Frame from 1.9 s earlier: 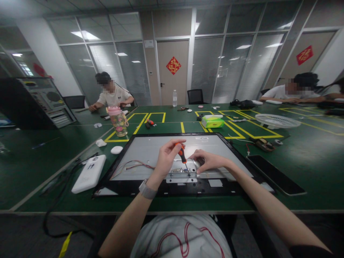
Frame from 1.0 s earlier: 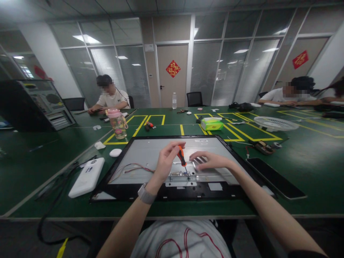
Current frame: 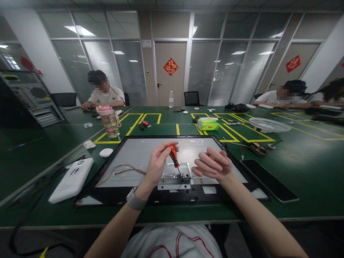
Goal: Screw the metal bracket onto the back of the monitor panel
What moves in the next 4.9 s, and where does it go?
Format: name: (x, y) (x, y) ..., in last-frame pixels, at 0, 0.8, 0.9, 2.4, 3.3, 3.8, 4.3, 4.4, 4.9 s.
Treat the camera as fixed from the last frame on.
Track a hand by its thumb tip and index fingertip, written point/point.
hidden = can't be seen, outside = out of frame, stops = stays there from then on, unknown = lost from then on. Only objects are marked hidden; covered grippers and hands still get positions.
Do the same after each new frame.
right hand: (226, 151)/(224, 165) (198, 183)/(186, 166) (199, 185)/(187, 167) (197, 184)/(188, 167) (189, 183)/(185, 166) stops

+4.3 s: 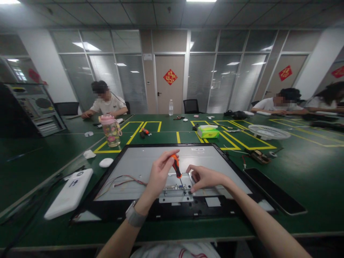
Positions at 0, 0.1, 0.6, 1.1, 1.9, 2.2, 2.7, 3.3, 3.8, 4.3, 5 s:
left hand: (173, 157)/(179, 152) (172, 157)/(178, 151) (175, 158)/(179, 155) (180, 162)/(182, 157) (182, 166)/(182, 157) (180, 165)/(185, 155) (178, 161)/(181, 154) (175, 160)/(181, 153) (175, 160)/(181, 154) (176, 160)/(181, 155) (173, 157)/(179, 151)

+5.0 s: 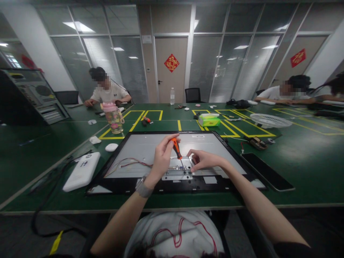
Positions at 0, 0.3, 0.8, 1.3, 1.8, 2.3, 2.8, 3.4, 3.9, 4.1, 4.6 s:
orange and black screwdriver: (178, 153) (180, 154) (180, 154) (179, 153) (179, 155) (181, 155) (180, 153) (170, 147) stops
left hand: (174, 140)/(180, 135) (177, 142)/(181, 137) (178, 142)/(182, 137) (176, 141)/(182, 137) (182, 145)/(182, 142) (178, 143)/(182, 140) (176, 142)/(183, 136) (176, 143)/(173, 134) (177, 143)/(174, 134) stops

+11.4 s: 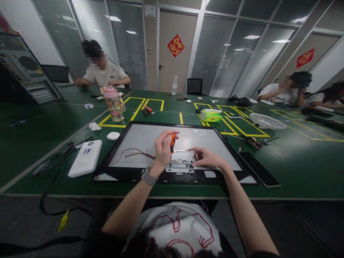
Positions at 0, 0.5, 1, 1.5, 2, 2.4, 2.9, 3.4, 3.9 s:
left hand: (170, 135)/(179, 135) (170, 135)/(178, 134) (172, 136)/(173, 135) (171, 133)/(175, 133) (170, 133)/(175, 132) (173, 135)/(173, 133) (168, 134)/(173, 134) (171, 133)/(173, 132) (165, 132)/(172, 127)

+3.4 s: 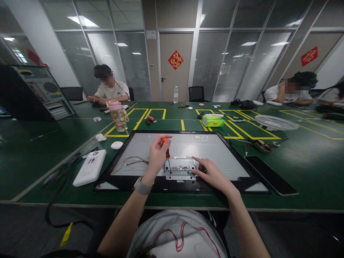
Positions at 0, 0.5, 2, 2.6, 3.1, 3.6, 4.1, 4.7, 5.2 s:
left hand: (168, 139)/(171, 138) (163, 138)/(169, 133) (172, 142)/(171, 139) (168, 139)/(171, 139) (169, 141)/(175, 137) (165, 140)/(171, 136) (169, 142)/(170, 141) (165, 140)/(168, 142) (167, 141)/(168, 146)

